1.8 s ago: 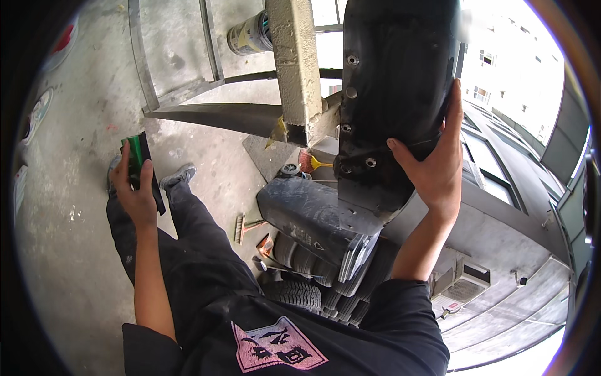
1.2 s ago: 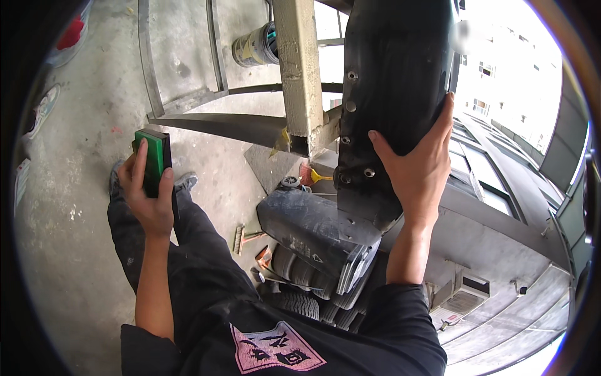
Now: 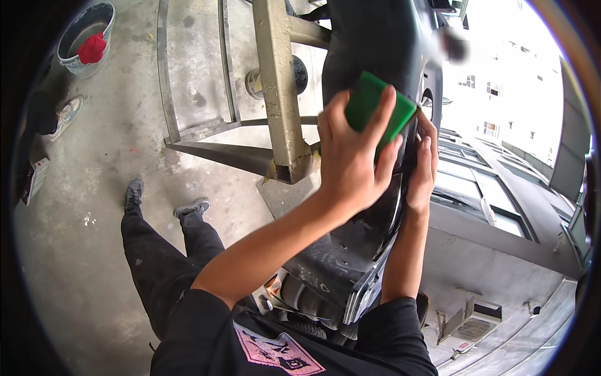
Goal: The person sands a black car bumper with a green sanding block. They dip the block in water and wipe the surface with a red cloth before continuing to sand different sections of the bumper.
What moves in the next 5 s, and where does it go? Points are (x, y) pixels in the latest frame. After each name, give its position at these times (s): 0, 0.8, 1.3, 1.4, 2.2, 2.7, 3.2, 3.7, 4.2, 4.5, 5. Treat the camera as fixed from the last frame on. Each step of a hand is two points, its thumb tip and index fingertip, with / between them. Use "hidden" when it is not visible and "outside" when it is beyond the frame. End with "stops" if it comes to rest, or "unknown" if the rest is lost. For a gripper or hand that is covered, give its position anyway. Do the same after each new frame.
green sanding block: (379, 111) (379, 94) (398, 74) (409, 47) (406, 76) (404, 65) (415, 30) (418, 45) (409, 52) (412, 44) (393, 63)
left hand: (393, 148)/(391, 98) (390, 116)/(406, 71) (388, 95)/(419, 75) (392, 69)/(429, 53) (390, 93)/(422, 89) (381, 91)/(421, 84) (399, 63)/(426, 51) (404, 63)/(436, 56) (393, 64)/(431, 59) (402, 66)/(430, 54) (386, 74)/(417, 54)
right hand: (427, 137)/(416, 110) (406, 143)/(408, 112) (400, 143)/(405, 111) (401, 137)/(404, 107) (391, 140)/(406, 108) (378, 138)/(406, 102) (377, 134)/(406, 100) (377, 131)/(409, 98) (379, 134)/(408, 101) (378, 132)/(407, 100) (374, 129)/(403, 97)

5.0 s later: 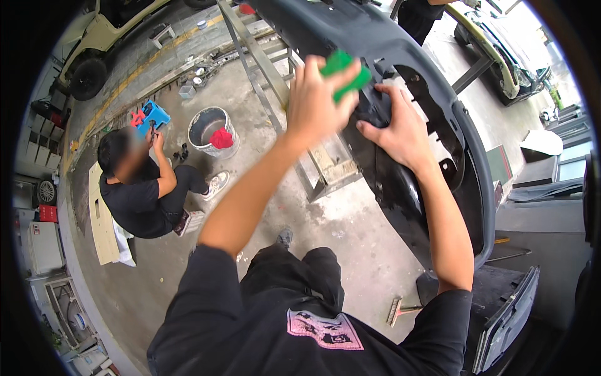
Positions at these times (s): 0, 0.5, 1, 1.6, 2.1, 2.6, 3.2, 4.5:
green sanding block: (344, 75) (327, 64) (237, 87) (209, 136) (205, 148) (206, 128) (209, 92) (321, 38)
red cloth: (222, 139) (222, 139) (222, 139) (222, 139) (222, 139) (219, 145) (240, 163) (240, 163)
left hand: (348, 85)/(351, 55) (343, 85)/(343, 54) (245, 95)/(236, 72) (210, 138)/(207, 131) (209, 144)/(207, 138) (214, 141)/(213, 143) (214, 91)/(211, 88) (334, 61)/(344, 36)
right hand: (360, 125)/(378, 88) (355, 124)/(374, 88) (361, 125)/(386, 86) (475, 171)/(483, 170) (535, 214)/(534, 220) (523, 217)/(524, 217) (389, 105)/(408, 120) (353, 126)/(394, 100)

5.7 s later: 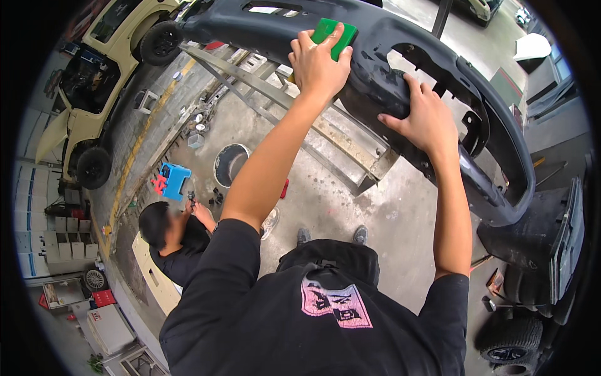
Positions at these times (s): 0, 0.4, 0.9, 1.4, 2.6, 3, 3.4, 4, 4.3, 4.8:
green sanding block: (333, 39) (349, 76) (350, 38) (340, 69) (328, 36) (353, 60) (335, 52) (324, 39) (321, 41) (341, 79)
left hand: (353, 61)/(348, 37) (360, 89)/(366, 62) (357, 61)/(360, 33) (345, 76)/(349, 49) (347, 60)/(345, 35) (358, 83)/(366, 56) (344, 60)/(341, 33) (339, 65)/(335, 37) (337, 61)/(331, 35) (357, 88)/(360, 58)
right hand: (386, 118)/(411, 78) (382, 119)/(408, 83) (371, 109)/(400, 84) (373, 109)/(400, 88) (372, 108)/(398, 84) stops

